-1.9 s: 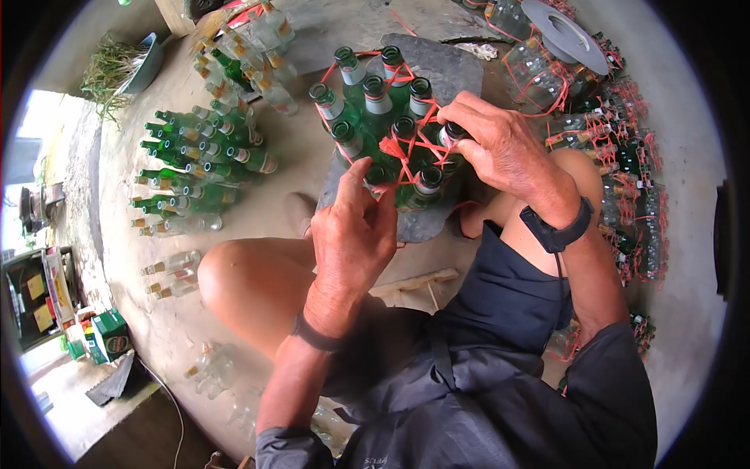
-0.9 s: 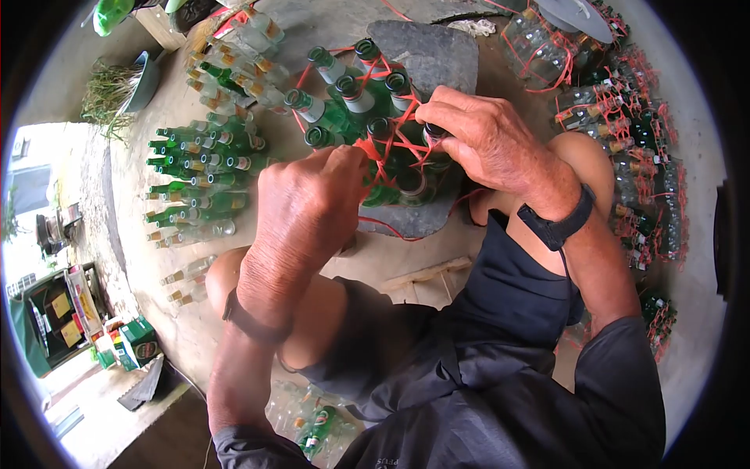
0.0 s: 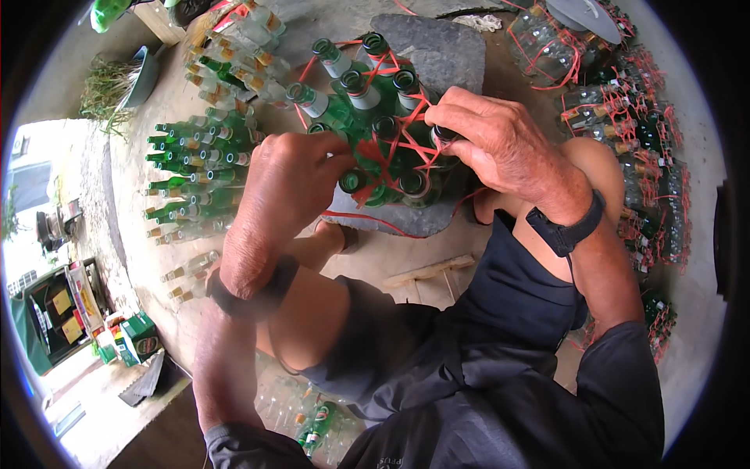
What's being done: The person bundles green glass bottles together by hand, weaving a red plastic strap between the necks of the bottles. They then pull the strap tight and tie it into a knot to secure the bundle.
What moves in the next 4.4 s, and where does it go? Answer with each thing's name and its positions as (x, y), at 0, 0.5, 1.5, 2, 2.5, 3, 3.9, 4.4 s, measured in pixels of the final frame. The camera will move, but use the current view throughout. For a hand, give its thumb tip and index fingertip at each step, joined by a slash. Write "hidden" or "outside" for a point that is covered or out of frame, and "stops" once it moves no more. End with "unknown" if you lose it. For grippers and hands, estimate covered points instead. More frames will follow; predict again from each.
bundle of green glass bottles: (371, 116) (370, 119) (373, 134) (365, 141) (350, 141) stops
red plastic strap: (384, 157) (385, 161) (399, 178) (395, 187) (383, 198) (370, 196) (374, 190) (376, 188)
left hand: (342, 164)/(344, 157) (341, 173)/(342, 169) (381, 206)/(378, 200) (373, 206)/(368, 203) (369, 206)/(369, 208) (371, 195)/(377, 199) (375, 185)/(389, 192) (374, 187)/(388, 199)
right hand: (453, 144)/(438, 124) (453, 140)/(436, 118) (455, 108)/(417, 85) (461, 114)/(421, 95) (414, 177)/(387, 172) (381, 192)/(375, 190) (387, 187)/(386, 182) (403, 182)/(391, 173)

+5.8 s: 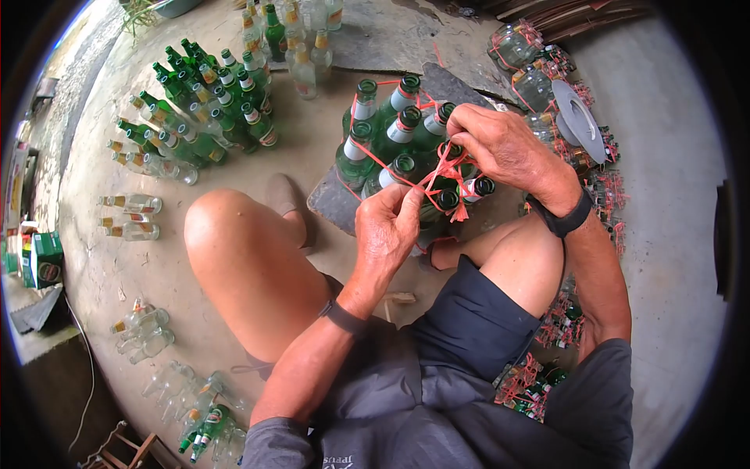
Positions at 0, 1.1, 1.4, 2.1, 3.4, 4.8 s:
red plastic strap: (431, 176) (429, 178) (427, 180) (419, 184) (422, 189) (427, 185)
left hand: (418, 186)/(416, 205) (412, 190)/(415, 198) (406, 193)/(405, 210) (388, 203)/(392, 215) (408, 187)/(409, 200) (407, 186)/(401, 188)
right hand: (461, 139)/(464, 133) (459, 134)/(452, 129) (465, 136)/(455, 134) (477, 149)/(467, 138) (420, 267)/(427, 254) (446, 211)/(455, 196)

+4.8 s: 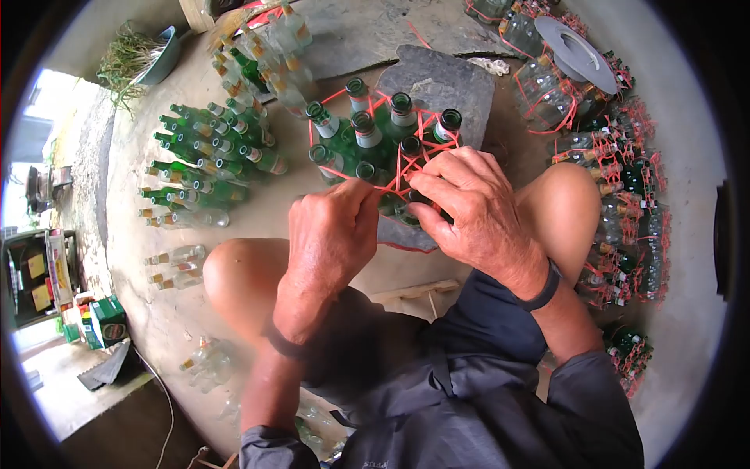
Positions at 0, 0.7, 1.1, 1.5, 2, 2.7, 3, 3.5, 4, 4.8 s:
red plastic strap: (394, 188) (397, 172) (397, 176) (395, 177) (396, 175) (430, 158) (430, 161) (399, 186) (390, 186) (376, 191)
left hand: (373, 195)/(368, 199) (378, 155)/(373, 152) (366, 154)/(359, 150) (355, 158)/(347, 163) (347, 162)/(344, 166) (393, 178)/(387, 184) (392, 187)/(386, 184) (389, 204)/(384, 199) (388, 191)/(393, 186) (381, 187)/(396, 206)
right hand: (423, 207)/(425, 191) (423, 207)/(425, 190) (423, 208)/(426, 188) (423, 208)/(427, 189) (415, 210)/(428, 192) (462, 166)/(459, 145) (464, 167)/(462, 144) (464, 169)/(460, 144) (416, 170)/(399, 159) (397, 182)/(393, 187)

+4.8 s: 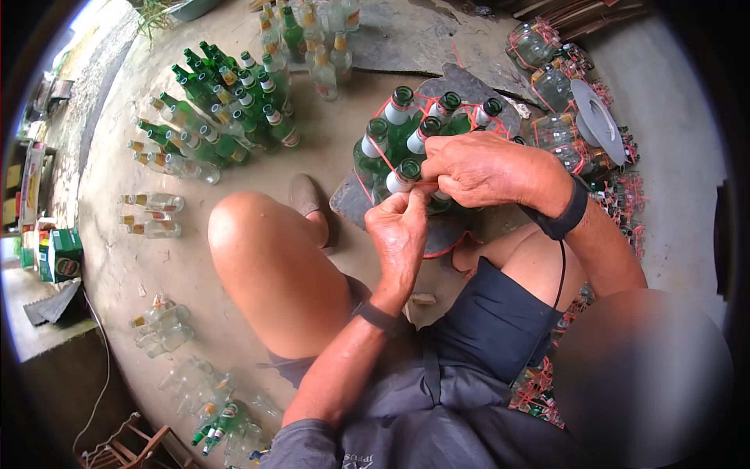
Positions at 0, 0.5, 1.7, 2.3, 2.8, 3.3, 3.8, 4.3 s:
red plastic strap: (417, 186) (422, 181) (441, 172) (441, 170) (436, 168) (435, 170) (431, 173) (424, 179)
left hand: (421, 184)/(428, 207) (419, 186)/(426, 210) (431, 184)/(440, 205) (435, 183)/(443, 199) (433, 183)/(438, 205) (434, 186)/(442, 199) (431, 191)/(439, 204) (416, 205)/(425, 222)
right hand: (447, 184)/(437, 188) (448, 175)/(452, 167) (450, 152)/(468, 144) (449, 130)/(457, 115) (430, 112)/(435, 106) (426, 109)/(423, 105) (435, 105)/(412, 107) (442, 105)/(426, 99)

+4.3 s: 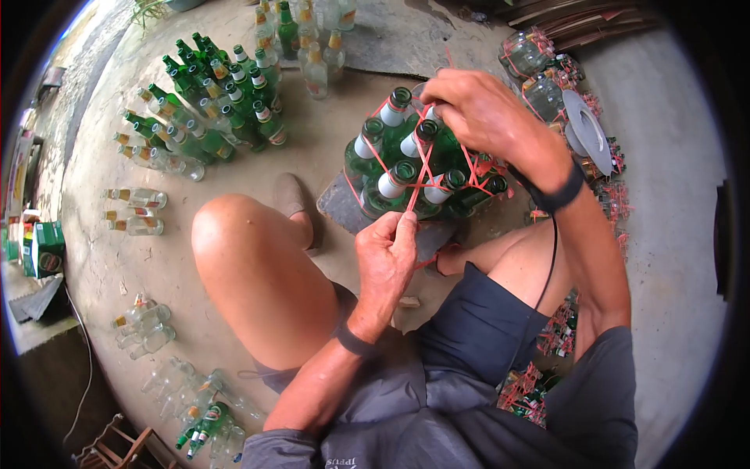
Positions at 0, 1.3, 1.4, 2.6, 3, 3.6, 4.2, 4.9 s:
red plastic strap: (417, 185) (429, 185) (430, 186) (418, 181) (412, 181) (414, 184) (435, 179) (419, 174)
left hand: (409, 211)/(417, 228) (426, 199)/(426, 208) (427, 201)/(431, 210) (415, 192)/(416, 199) (405, 199)/(399, 204) (402, 205)/(399, 206) (417, 185)/(406, 191) (403, 152)/(399, 148)
right hand: (441, 111)/(424, 104) (428, 222)/(435, 230) (432, 224)/(436, 232) (448, 195)/(459, 170) (445, 189)/(456, 173) (440, 187)/(456, 173) (439, 192)/(450, 171) (446, 193)/(450, 172)

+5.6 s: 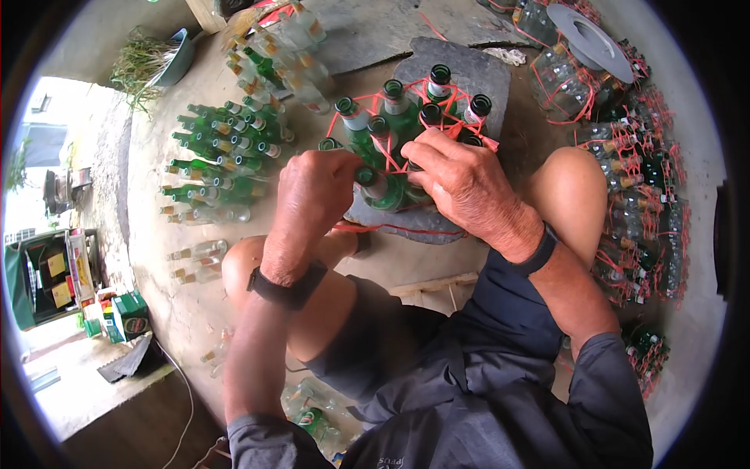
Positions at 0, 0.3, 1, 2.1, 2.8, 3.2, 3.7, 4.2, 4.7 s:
bundle of green glass bottles: (400, 136) (400, 134) (427, 134) (420, 143) (414, 140) stops
red plastic strap: (389, 166) (389, 166) (434, 164) (396, 187) (388, 185) (390, 184) (394, 181) (394, 180) (399, 171)
left hand: (352, 163)/(352, 158) (351, 165)/(353, 162) (407, 181)/(406, 186) (384, 195)/(385, 190) (386, 178)/(388, 184) (384, 177)/(392, 196) (387, 177)/(400, 189) (386, 178)/(400, 195) (387, 178)/(400, 186)
right hand: (423, 178)/(409, 152) (422, 176)/(414, 155) (466, 162)/(450, 139) (449, 152)/(428, 136) (408, 175)/(396, 189) (403, 176)/(398, 177) (414, 163)/(411, 153) (402, 156)/(404, 141) (395, 116)/(401, 106)

